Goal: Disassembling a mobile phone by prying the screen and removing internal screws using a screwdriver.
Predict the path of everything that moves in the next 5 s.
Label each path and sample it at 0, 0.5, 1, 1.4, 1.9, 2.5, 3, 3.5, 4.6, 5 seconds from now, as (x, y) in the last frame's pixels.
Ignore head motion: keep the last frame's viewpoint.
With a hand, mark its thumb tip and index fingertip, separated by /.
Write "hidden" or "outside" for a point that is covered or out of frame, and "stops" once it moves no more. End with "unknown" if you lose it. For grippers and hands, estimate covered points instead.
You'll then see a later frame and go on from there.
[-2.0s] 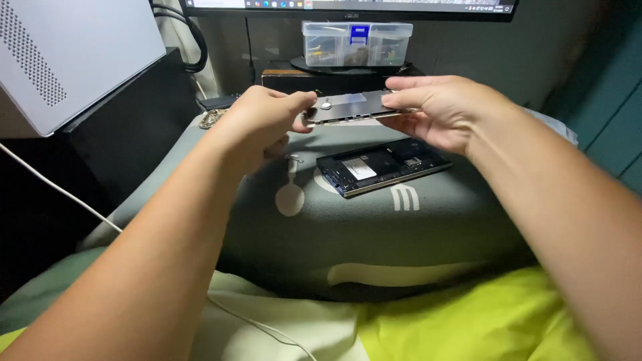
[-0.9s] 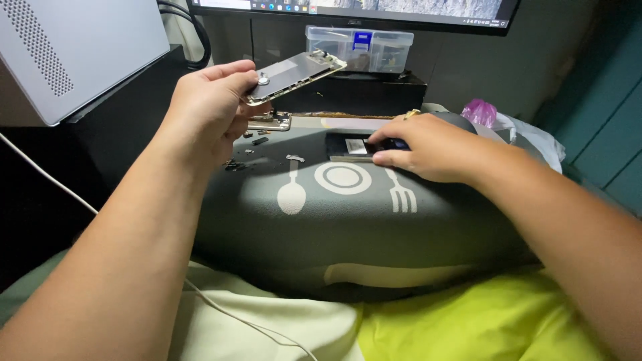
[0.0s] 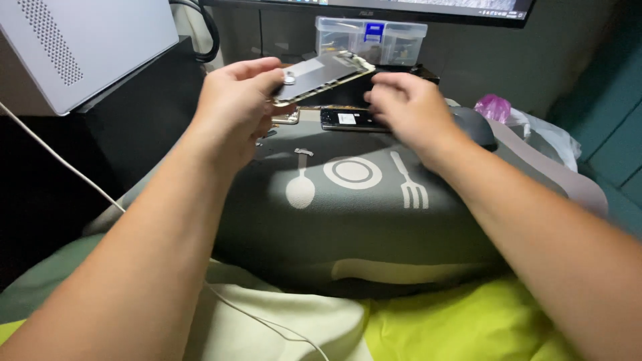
white phone screen assembly: (323, 78) (384, 107) (399, 116) (397, 120) (408, 116) (403, 112) (404, 112) (400, 114) (405, 106) (405, 105)
thin metal screen backplate: (320, 75) (382, 105) (400, 114) (399, 119) (407, 118) (401, 116) (401, 112) (398, 118) (398, 108) (396, 108)
gold precision screwdriver: (354, 102) (310, 102) (340, 84) (366, 88) (316, 80) hidden hidden hidden hidden hidden
small home button with flex cable: (289, 78) (364, 110) (389, 123) (392, 134) hidden hidden hidden hidden hidden hidden
left hand: (283, 73)/(285, 65) (346, 88)/(346, 99) (368, 122)/(377, 120) (386, 136)/(392, 134) (331, 123)/(333, 124) (380, 113)/(360, 117) (411, 131)/(375, 131) (337, 108)/(354, 117) (408, 150)/(377, 133) (406, 156)/(378, 131)
right hand: (371, 93)/(371, 80) (389, 98)/(375, 86) (418, 75)/(376, 94) (418, 72)/(368, 101) (428, 81)/(377, 95) (428, 71)/(381, 92) (430, 77)/(381, 92) (425, 78)/(380, 96) (424, 74)/(383, 111) (419, 74)/(379, 111)

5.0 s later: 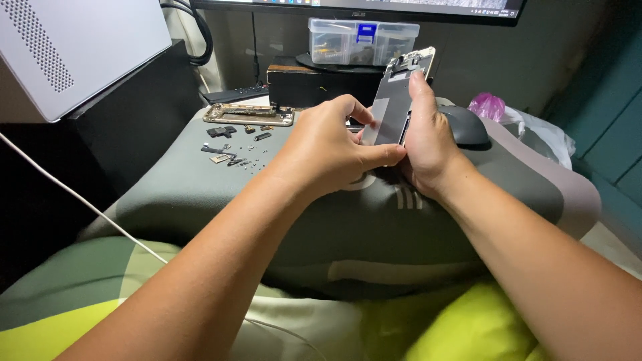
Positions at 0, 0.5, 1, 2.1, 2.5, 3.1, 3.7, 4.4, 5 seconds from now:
white phone screen assembly: (401, 105) (406, 113) (405, 119) (399, 112) (409, 132) (413, 139) (406, 129) (402, 128) (401, 127)
thin metal screen backplate: (392, 108) (389, 107) (386, 103) (368, 92) (369, 102) (386, 125) (384, 112) (393, 115) (393, 115)
left hand: (402, 156)/(374, 131) (388, 156)/(376, 132) (377, 140)/(370, 125) (357, 103)/(362, 118) (332, 99)/(339, 115) (384, 166)/(366, 137) (367, 145)/(370, 131) (370, 147)/(377, 136) (370, 140)/(377, 134)
right hand: (415, 74)/(375, 112) (422, 75)/(380, 100) (431, 78)/(378, 89) (431, 71)/(409, 74) (405, 77)/(393, 70) (401, 105)/(401, 84) (455, 63)/(403, 88) (452, 75)/(406, 74) (450, 74)/(404, 73)

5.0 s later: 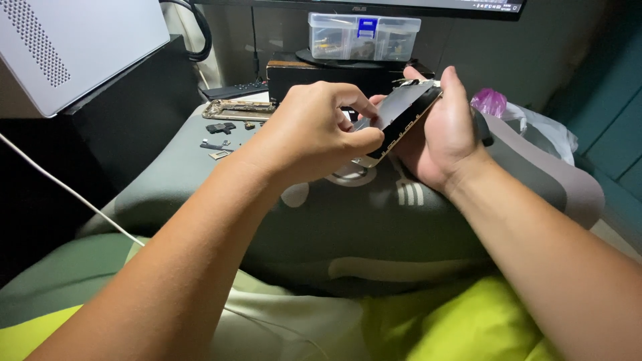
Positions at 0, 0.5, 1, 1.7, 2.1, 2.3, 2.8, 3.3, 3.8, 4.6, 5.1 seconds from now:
white phone screen assembly: (402, 122) (403, 123) (403, 122) (405, 123) (412, 120) (403, 111) (381, 106) (383, 107) (385, 110) (384, 118) (383, 121)
thin metal screen backplate: (394, 109) (395, 111) (395, 113) (399, 119) (406, 120) (403, 110) (382, 107) (384, 108) (386, 111) (385, 119) (384, 122)
gold precision screwdriver: hidden hidden hidden hidden hidden hidden (318, 93) (320, 96) (320, 95) (313, 104) (318, 107)
left hand: (371, 136)/(379, 130) (374, 138)/(379, 132) (380, 144)/(373, 139) (399, 158)/(383, 132) (410, 157)/(390, 144) (384, 114)/(366, 112) (349, 114)/(329, 113) (352, 123)/(333, 119) (352, 121)/(337, 119) (342, 125)/(340, 120) (336, 129)/(335, 126)
right hand: (452, 69)/(406, 68) (453, 69)/(407, 69) (448, 71)/(401, 66) (410, 72)/(404, 69) (412, 99)/(411, 72) (417, 83)/(423, 63) (413, 77)/(422, 72) (420, 71)/(424, 72) (420, 72)/(427, 74) (415, 77)/(419, 85) (409, 79)/(414, 85)

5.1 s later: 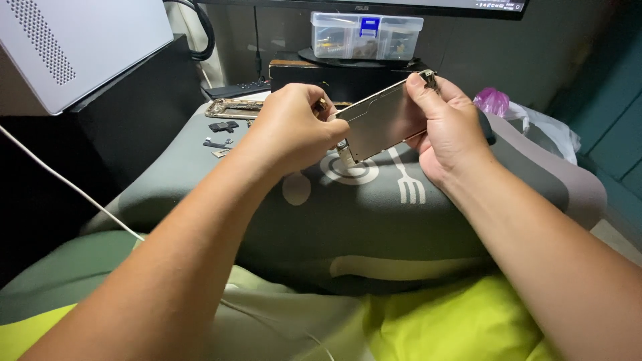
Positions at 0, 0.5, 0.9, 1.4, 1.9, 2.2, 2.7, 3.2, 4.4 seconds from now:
white phone screen assembly: (385, 119) (384, 127) (384, 135) (386, 139) (381, 146) (381, 147) (381, 146) (387, 140) (388, 140)
thin metal screen backplate: (386, 120) (386, 127) (387, 133) (388, 137) (383, 143) (383, 144) (383, 143) (389, 137) (390, 137)
gold precision screwdriver: (320, 105) (286, 105) (254, 72) (214, 78) (242, 100) (245, 104) (244, 99) (289, 102) (280, 114)
left hand: (338, 128)/(337, 124) (293, 46)/(317, 80) (230, 20)/(269, 67) (228, 72)/(226, 78) (254, 102)/(245, 90) (260, 104)/(251, 95) (257, 98)/(250, 88) (305, 109)/(300, 103) (293, 110)/(287, 106)
right hand: (411, 77)/(416, 83) (407, 83)/(427, 82) (401, 83)/(406, 91) (397, 88)/(400, 94) (393, 92)/(389, 93) (391, 92)/(388, 92) (392, 90)/(389, 92) (402, 89)/(397, 89) (402, 88)/(396, 89)

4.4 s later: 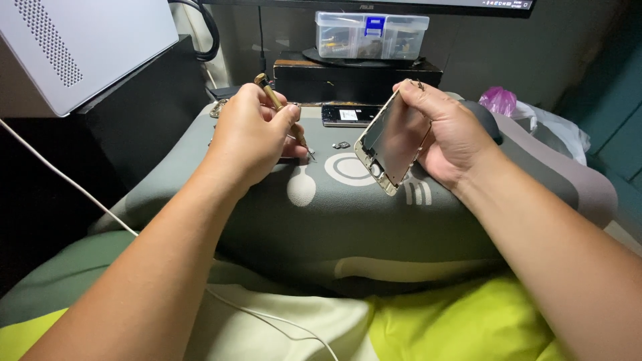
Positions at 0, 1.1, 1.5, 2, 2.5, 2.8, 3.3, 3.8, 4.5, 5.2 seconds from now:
white phone screen assembly: (393, 140) (392, 141) (392, 141) (391, 140) (391, 141) (391, 141) (391, 142) (390, 143) (386, 154) (385, 172)
thin metal screen backplate: (395, 137) (394, 138) (394, 138) (393, 137) (393, 138) (393, 138) (393, 140) (392, 140) (388, 152) (386, 170)
gold precision screwdriver: (285, 114) (294, 117) (288, 114) (293, 118) (293, 119) (289, 110) (289, 116) (290, 117) (284, 86) (299, 77)
left hand: (298, 110)/(292, 106) (320, 114)/(300, 118) (302, 106)/(294, 109) (314, 114)/(301, 115) (319, 118)/(303, 118) (298, 106)/(290, 99) (298, 111)/(292, 103) (298, 112)/(292, 102) (283, 80)/(259, 51) (306, 63)/(279, 62)
right hand: (407, 88)/(402, 88) (407, 88)/(402, 89) (406, 87)/(401, 87) (406, 87)/(401, 88) (406, 88)/(401, 88) (405, 87)/(401, 87) (404, 86)/(401, 87) (406, 88)/(401, 89) (385, 99)/(382, 97) (367, 117)/(361, 119)

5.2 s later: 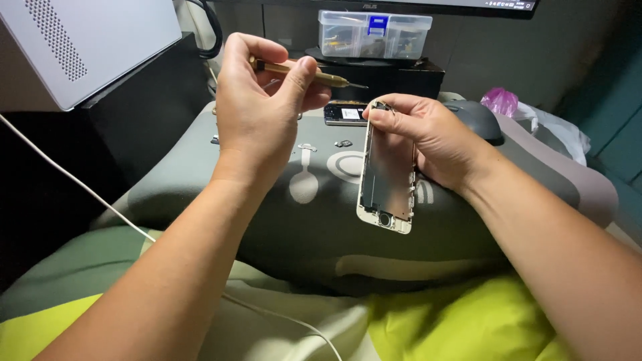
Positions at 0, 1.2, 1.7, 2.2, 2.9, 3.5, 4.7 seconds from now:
white phone screen assembly: (387, 170) (387, 172) (387, 175) (387, 174) (387, 176) (387, 176) (403, 140)
thin metal screen backplate: (388, 168) (388, 170) (388, 173) (388, 172) (388, 174) (388, 174) (405, 139)
gold precision screwdriver: (303, 74) (313, 86) (313, 90) (313, 90) (312, 92) (313, 93) (246, 111)
left hand: (311, 60)/(284, 59) (323, 73)/(298, 67) (318, 75)/(300, 76) (326, 69)/(307, 77) (315, 79)/(311, 64) (319, 82)/(313, 62) (235, 90)/(231, 73)
right hand: (370, 116)/(364, 117) (372, 115)/(365, 115) (364, 123)/(362, 124) (365, 123)/(362, 125) (362, 125)/(361, 128) (362, 126)/(362, 130) (391, 106)/(391, 96)

